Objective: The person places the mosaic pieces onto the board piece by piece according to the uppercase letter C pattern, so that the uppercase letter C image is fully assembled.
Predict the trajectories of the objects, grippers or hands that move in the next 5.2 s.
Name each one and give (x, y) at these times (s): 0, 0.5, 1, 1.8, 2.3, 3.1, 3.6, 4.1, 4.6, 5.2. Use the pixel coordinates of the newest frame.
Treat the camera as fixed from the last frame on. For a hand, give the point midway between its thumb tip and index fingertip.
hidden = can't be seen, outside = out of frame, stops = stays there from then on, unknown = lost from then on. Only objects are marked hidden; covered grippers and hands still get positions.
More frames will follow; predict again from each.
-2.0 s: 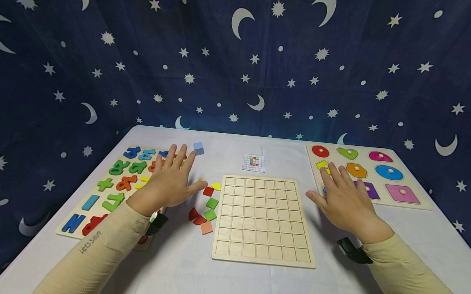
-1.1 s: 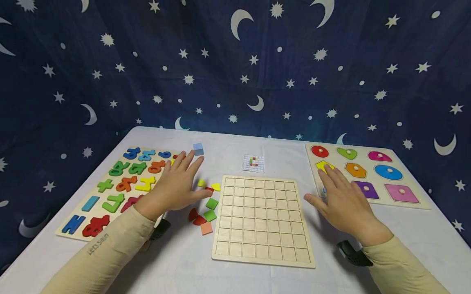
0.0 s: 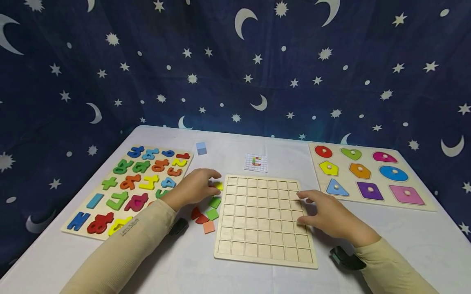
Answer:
yellow quarter-circle tile: (219, 186) (220, 186) (221, 187) (221, 186) (223, 185) (222, 185) (230, 185) (245, 188) (252, 191) (254, 191)
left hand: (222, 186) (222, 187) (223, 190) (225, 189) (227, 188) (225, 187) (234, 187) (248, 189) (253, 190) (255, 192)

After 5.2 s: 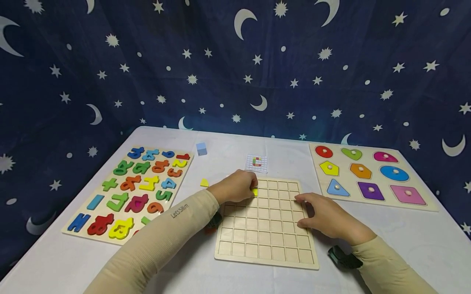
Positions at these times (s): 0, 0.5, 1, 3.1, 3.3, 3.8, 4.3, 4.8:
red square tile: hidden hidden hidden (211, 193) (212, 192) (220, 187) (238, 188) (252, 190)
left hand: (255, 193) (255, 192) (251, 188) (210, 194) (210, 193) (219, 187) (237, 188) (252, 190)

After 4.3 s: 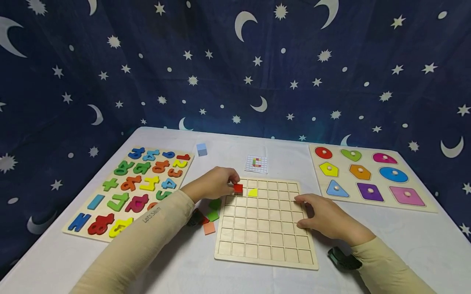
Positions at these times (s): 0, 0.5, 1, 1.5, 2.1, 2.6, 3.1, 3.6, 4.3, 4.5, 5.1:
red square tile: (238, 189) (252, 191) (259, 191) (262, 193) stops
left hand: (237, 188) (252, 190) (258, 191) (262, 193) (263, 192) (263, 192) (251, 183) (222, 179) (205, 182) stops

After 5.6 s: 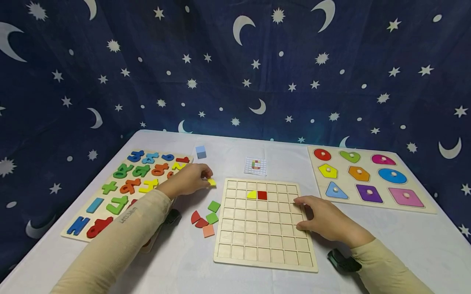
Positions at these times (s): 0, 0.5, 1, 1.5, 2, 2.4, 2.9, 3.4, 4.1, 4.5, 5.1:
yellow quarter-circle tile: (212, 182) (232, 182) (254, 186) (269, 191) (275, 194) (274, 195) stops
left hand: (211, 182) (231, 182) (255, 187) (268, 190) (274, 194) (274, 196) (274, 196) (273, 196) (265, 188) (249, 184) (226, 189)

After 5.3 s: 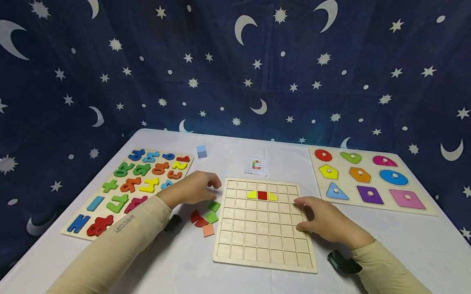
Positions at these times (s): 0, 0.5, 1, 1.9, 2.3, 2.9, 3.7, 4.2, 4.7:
green square tile: (214, 206) (214, 206) (215, 205) (232, 197) (243, 200) (249, 205) stops
left hand: (219, 195) (213, 204) (215, 205) (232, 198) (243, 201) (249, 205) (252, 205) (254, 203) (240, 198)

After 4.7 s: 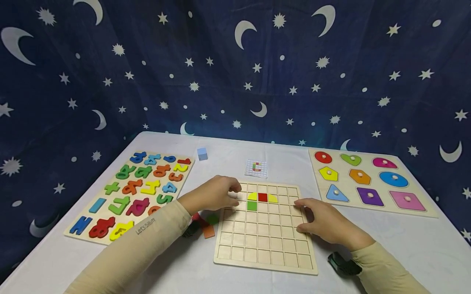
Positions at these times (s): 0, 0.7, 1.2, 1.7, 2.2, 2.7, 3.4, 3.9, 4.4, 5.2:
green square tile: (213, 219) (213, 219) (215, 218) (214, 213) (212, 209) (210, 205) (227, 208) (242, 212) (251, 214) (253, 216)
left hand: (240, 199) (218, 208) (219, 216) (218, 216) (214, 212) (212, 209) (228, 209) (244, 212) (252, 215) (255, 219)

